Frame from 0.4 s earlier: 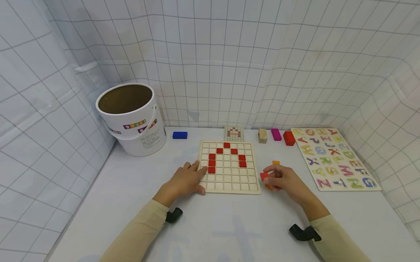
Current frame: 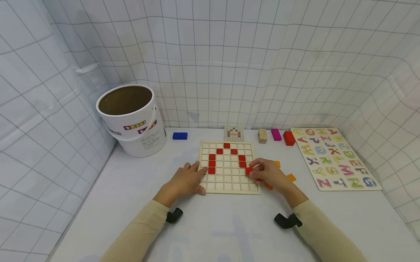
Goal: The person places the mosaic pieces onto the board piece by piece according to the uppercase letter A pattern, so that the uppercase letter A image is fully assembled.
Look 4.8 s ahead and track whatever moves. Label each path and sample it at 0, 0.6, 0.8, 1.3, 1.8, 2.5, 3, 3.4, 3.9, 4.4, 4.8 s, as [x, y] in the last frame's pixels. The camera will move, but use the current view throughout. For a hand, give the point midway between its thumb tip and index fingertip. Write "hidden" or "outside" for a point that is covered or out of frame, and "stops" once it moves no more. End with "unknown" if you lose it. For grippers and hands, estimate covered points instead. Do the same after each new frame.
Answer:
orange square mosaic tile: [277, 164] [277, 164] [277, 164] [277, 164] [276, 164] [278, 164] [280, 160] [275, 158] [255, 158] [237, 163] [235, 164]
right hand: [243, 170] [237, 171] [239, 170] [271, 160] [268, 163] [269, 165] [269, 160] [267, 159] [248, 159] [229, 163] [227, 164]

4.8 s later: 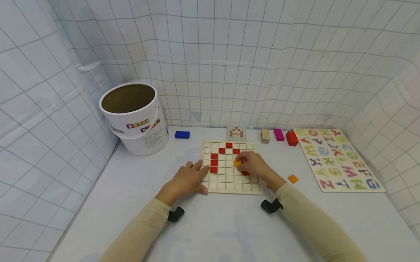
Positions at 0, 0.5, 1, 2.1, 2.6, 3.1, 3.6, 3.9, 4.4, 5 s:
orange square mosaic tile: [293, 178] [293, 179] [293, 179] [292, 174] [263, 155] [234, 160] [230, 163] stops
right hand: [229, 164] [270, 165] [285, 179] [282, 173] [255, 156] [226, 160] [223, 163] [242, 161] [265, 182] [263, 185]

